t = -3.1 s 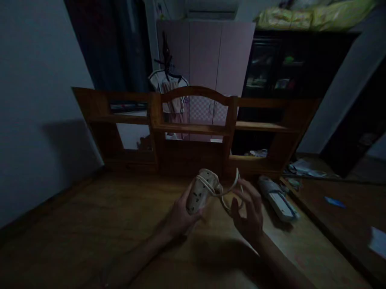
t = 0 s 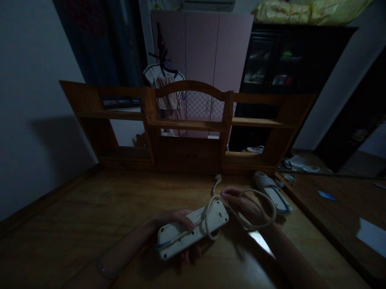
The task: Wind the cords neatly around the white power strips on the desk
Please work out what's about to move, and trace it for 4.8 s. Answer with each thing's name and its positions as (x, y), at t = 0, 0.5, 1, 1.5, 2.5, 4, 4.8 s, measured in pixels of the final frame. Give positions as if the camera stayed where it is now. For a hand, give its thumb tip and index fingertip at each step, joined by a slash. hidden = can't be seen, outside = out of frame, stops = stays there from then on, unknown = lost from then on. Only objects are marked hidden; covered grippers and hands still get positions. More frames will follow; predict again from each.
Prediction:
white power strip with cord: (193, 230) (179, 189) (177, 186) (164, 179) (195, 207) (180, 192) (185, 202)
left hand: (193, 229)/(208, 225) (183, 183)/(191, 182) (182, 183)/(176, 173) (174, 182)/(165, 174) (198, 210)/(195, 190) (177, 182)/(189, 186) (185, 184)/(199, 201)
right hand: (225, 195)/(223, 196) (225, 195)/(223, 185) (226, 214)/(216, 201) (217, 217)/(219, 216) (225, 187)/(223, 193) (243, 179)/(241, 182) (232, 190)/(232, 177)

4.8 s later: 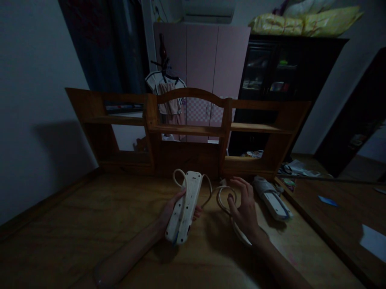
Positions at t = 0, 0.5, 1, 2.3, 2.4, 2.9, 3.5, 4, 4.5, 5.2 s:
white power strip with cord: (185, 208) (187, 223) (179, 204) (181, 200) (181, 200) (177, 204) (177, 206) (178, 207) (173, 200) (175, 204)
left hand: (185, 189)/(198, 207) (189, 203)/(198, 231) (179, 188)/(193, 204) (180, 186)/(194, 199) (179, 185)/(195, 199) (179, 184)/(189, 195) (180, 188)/(188, 197) (182, 191)/(189, 198) unknown
right hand: (231, 195)/(232, 182) (209, 203)/(208, 183) unknown

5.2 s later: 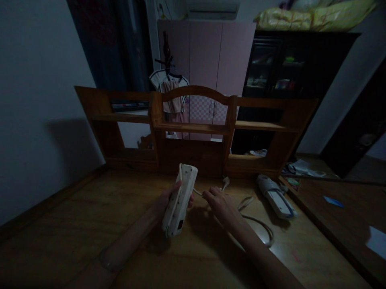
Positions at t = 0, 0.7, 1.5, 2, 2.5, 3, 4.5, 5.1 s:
white power strip with cord: (180, 200) (163, 182) (161, 174) (183, 208) (181, 214) (173, 193) (203, 202) (174, 189)
left hand: (181, 182)/(192, 191) (157, 167)/(169, 168) unknown
right hand: (211, 202)/(205, 198) (203, 198)/(204, 199) (210, 189)/(208, 184) (195, 218)/(191, 208) (190, 222)/(191, 223) (202, 201)/(206, 205) (211, 193)/(211, 201) (207, 196)/(211, 198)

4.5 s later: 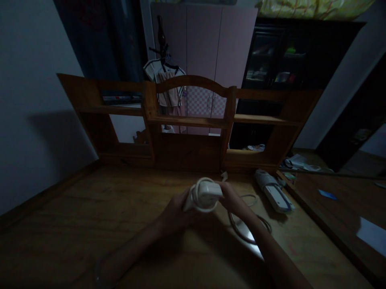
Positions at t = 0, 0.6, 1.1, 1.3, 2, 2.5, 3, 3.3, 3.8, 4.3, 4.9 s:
white power strip with cord: (200, 197) (170, 185) (174, 176) (170, 179) (197, 192) (201, 213) (190, 185) (178, 187) (178, 195) (179, 197) (180, 199)
right hand: (208, 188)/(209, 196) (205, 191)/(208, 193) (209, 189)/(210, 191) (202, 197)/(203, 199) (206, 198)/(208, 196) (207, 202)/(213, 198) (209, 183)/(201, 185) (203, 189)/(200, 192) (203, 194)/(203, 194) (204, 193)/(208, 200) (205, 196)/(207, 202)

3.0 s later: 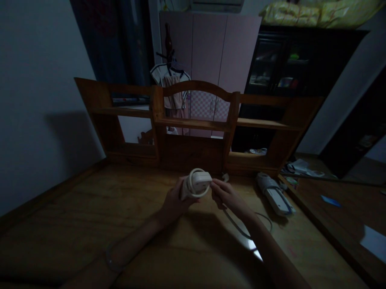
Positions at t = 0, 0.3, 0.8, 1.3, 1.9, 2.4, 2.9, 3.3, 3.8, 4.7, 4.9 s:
white power strip with cord: (194, 185) (182, 186) (182, 194) (183, 196) (183, 198) stops
left hand: (199, 198)/(191, 179) (187, 178)/(185, 172) (183, 175)/(191, 184) (185, 178)/(193, 187) (186, 177)/(194, 188) (186, 177)/(195, 190) (186, 177)/(195, 189) (186, 178)/(195, 190) (186, 178)/(195, 189) (185, 177)/(196, 192) (184, 176)/(196, 194)
right hand: (212, 184)/(204, 185) (206, 189)/(203, 192) (206, 194)/(206, 194) (207, 193)/(210, 200) (207, 197)/(209, 202) (207, 198)/(209, 204) (206, 198)/(209, 204) stops

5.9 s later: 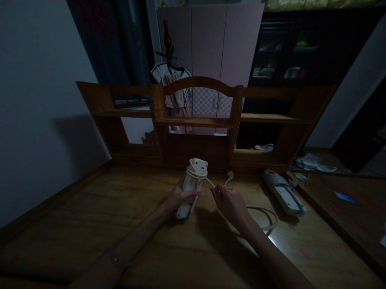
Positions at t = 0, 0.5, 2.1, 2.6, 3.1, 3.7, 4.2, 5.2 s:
white power strip with cord: (191, 189) (179, 169) (204, 202) (171, 170) (146, 165) (170, 164) (187, 176) (207, 208)
left hand: (200, 189)/(197, 178) (174, 181)/(176, 159) unknown
right hand: (214, 190)/(217, 195) (209, 196)/(209, 198) (216, 186)/(208, 185) (205, 190)/(203, 179) (207, 195)/(202, 189) (208, 208)/(203, 201) (210, 206)/(207, 196) (230, 184)/(228, 176)

